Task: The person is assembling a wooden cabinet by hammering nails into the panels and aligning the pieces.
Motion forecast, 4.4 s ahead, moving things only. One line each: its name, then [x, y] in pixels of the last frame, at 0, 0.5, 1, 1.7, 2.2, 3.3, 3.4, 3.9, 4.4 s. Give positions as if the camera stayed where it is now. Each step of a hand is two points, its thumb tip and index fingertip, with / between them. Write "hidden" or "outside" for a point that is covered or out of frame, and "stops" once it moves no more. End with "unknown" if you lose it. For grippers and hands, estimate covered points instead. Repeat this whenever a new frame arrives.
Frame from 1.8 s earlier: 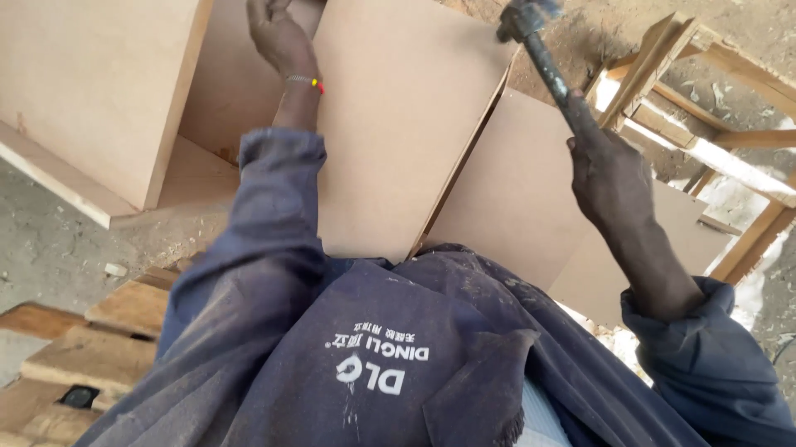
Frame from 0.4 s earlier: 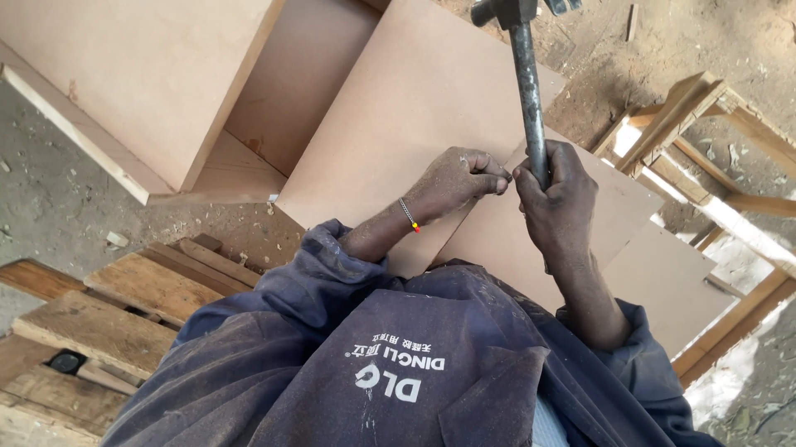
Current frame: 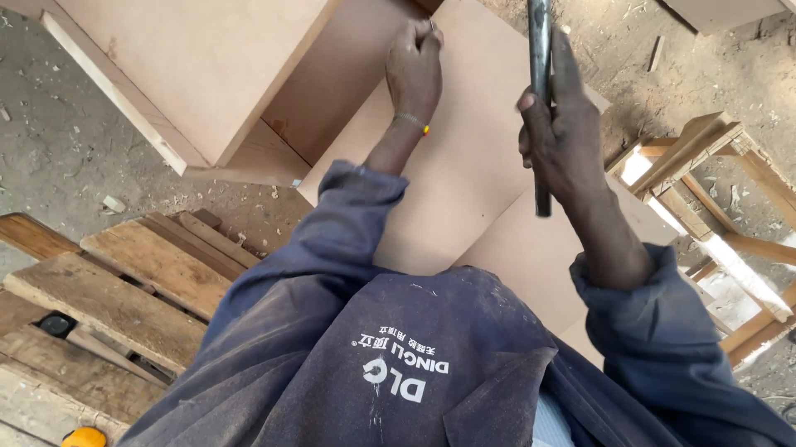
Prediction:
claw hammer with metal handle: [540, 56] [551, 17] [506, 33] [561, 11] [498, 37] [622, 89] [603, 96] [617, 43] [605, 49]
left hand: [432, 41]/[438, 46] [433, 30]/[433, 6] [433, 29]/[436, 9] [433, 30]/[437, 22] [431, 28]/[435, 21] [506, 33]/[518, 18] [505, 34]/[520, 14] [508, 39]/[517, 18] [512, 38]/[520, 2]
right hand: [535, 94]/[550, 45] [530, 78]/[549, 18] [521, 89]/[532, 31] [534, 71]/[543, 17] [521, 85]/[521, 27] [611, 156]/[638, 102] [600, 160]/[623, 108] [604, 125]/[639, 67] [599, 141]/[622, 82]

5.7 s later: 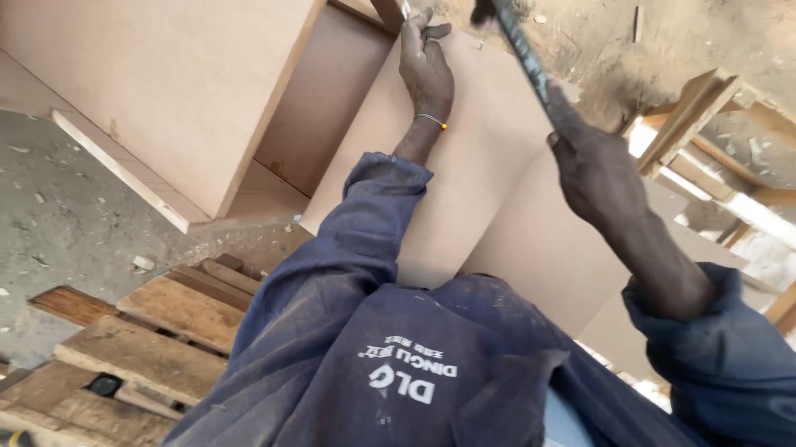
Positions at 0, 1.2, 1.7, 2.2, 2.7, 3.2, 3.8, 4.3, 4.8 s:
claw hammer with metal handle: [537, 77] [531, 82] [572, 54] [534, 77] [684, 97] [768, 118] [630, 128] [504, 55] [482, 43]
small steel nail: hidden [433, 51] [466, 46] [470, 48] [552, 81] [552, 83] [473, 48] [412, 22] [413, 17]
left hand: [427, 35]/[427, 4] [432, 62]/[436, 63] [462, 54]/[454, 58] [464, 52]/[455, 56] [543, 86]/[533, 86] [539, 87]/[550, 54] [421, 52]/[421, 51] [402, 30]/[403, 33] [402, 32]/[403, 29]
right hand: [558, 128]/[557, 71] [555, 137]/[556, 85] [582, 113]/[597, 54] [555, 133]/[557, 82] [666, 173]/[704, 118] [699, 201]/[735, 156] [628, 195]/[650, 147] [525, 110]/[519, 62] [506, 79]/[497, 21]

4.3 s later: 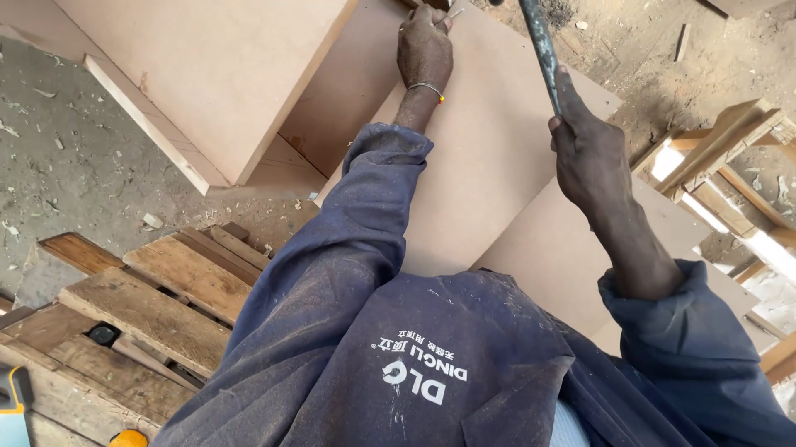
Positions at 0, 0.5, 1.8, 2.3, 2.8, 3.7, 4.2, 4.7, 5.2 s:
claw hammer with metal handle: [547, 60] [526, 44] [406, 218] [369, 251] [355, 256] [394, 277] [397, 290] [416, 289] [420, 297]
small steel nail: [454, 15] [456, 10] [408, 272] [322, 225] [328, 220] [359, 255] [368, 257] [364, 259] [366, 268]
left hand: [443, 22]/[444, 26] [443, 24]/[444, 21] [400, 271]/[404, 268] [319, 223]/[319, 228] [325, 216]/[320, 226] [356, 254]/[353, 261] [369, 258]/[363, 267] [369, 260]/[364, 272] [371, 271]/[360, 284]
right hand: [561, 119]/[561, 68] [545, 84]/[545, 24] [408, 264]/[419, 225] [397, 293]/[387, 247] [385, 290]/[372, 252] [423, 320]/[411, 276] [432, 344]/[424, 301] [451, 338]/[437, 299] [453, 349]/[443, 302]

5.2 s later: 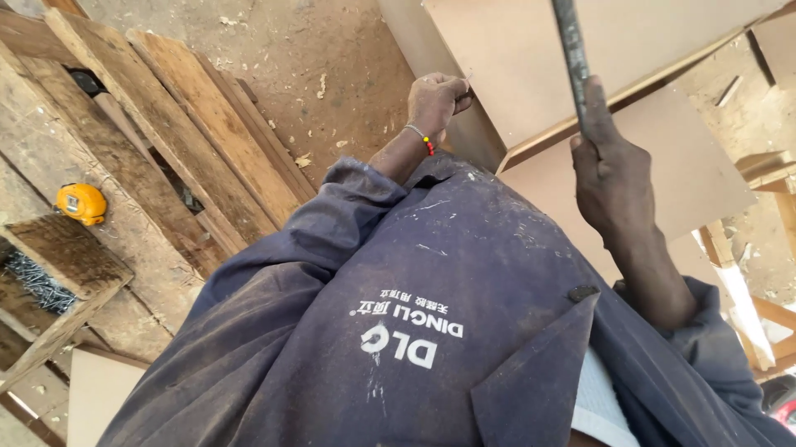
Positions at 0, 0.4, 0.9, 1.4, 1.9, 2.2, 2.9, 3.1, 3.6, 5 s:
claw hammer with metal handle: [576, 68] [600, 157] [578, 184] [581, 167] [636, 173] [588, 168] [657, 175] [690, 185] [783, 173] outside
small steel nail: [468, 82] [503, 143] [509, 146] [505, 144] hidden hidden hidden hidden hidden hidden
left hand: [468, 92]/[453, 99] [500, 148]/[494, 154] [504, 147]/[499, 155] [507, 148]/[494, 156] [523, 210]/[515, 207] [561, 237]/[560, 229] [576, 193]/[582, 182] [594, 148]/[593, 142] outside outside
right hand: [580, 143]/[594, 86] [611, 225]/[623, 171] [591, 242]/[596, 188] [601, 236]/[606, 182] [624, 228]/[650, 182] [588, 234]/[603, 182] [637, 237]/[661, 193] [662, 236]/[691, 196] [747, 220]/[794, 186] outside

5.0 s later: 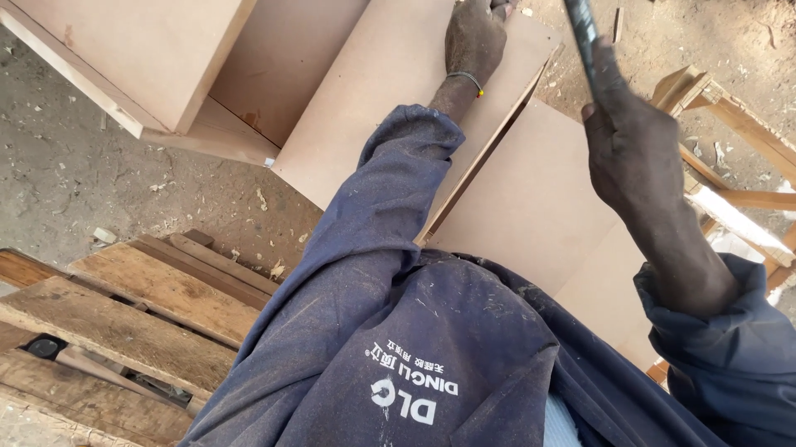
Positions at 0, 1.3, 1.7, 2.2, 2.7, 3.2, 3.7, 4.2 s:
claw hammer with metal handle: [587, 43] [619, 5] [585, 13] [626, 28] [610, 29] [562, 36] [503, 102] [321, 214]
left hand: [505, 6]/[497, 14] [462, 14]/outside [463, 14]/outside [459, 20]/outside [458, 22]/outside [454, 47]/[444, 14] [428, 196]/[413, 159] [317, 300]/[316, 259]
right hand: [593, 107]/[606, 43] [619, 75]/outside [603, 78]/[598, 7] [618, 82]/outside [610, 91]/[633, 63] [587, 122]/[588, 59] [502, 199]/[494, 135] [296, 341]/[270, 299]

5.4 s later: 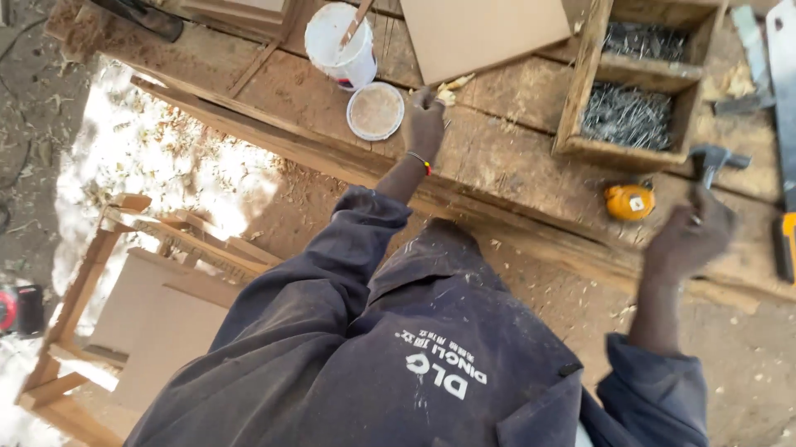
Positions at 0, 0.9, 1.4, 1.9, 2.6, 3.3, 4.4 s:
claw hammer with metal handle: [699, 199] [680, 198] [680, 198] [680, 198] [680, 198] hidden hidden
rectangular MDF panel: [485, 25] outside outside outside outside outside outside
left hand: [442, 103]/[441, 97] [418, 18]/[414, 42] [505, 90]/[494, 73] [630, 369]/[649, 332] outside outside outside
right hand: [677, 209]/[691, 185] outside [666, 152]/[660, 160] outside outside outside outside

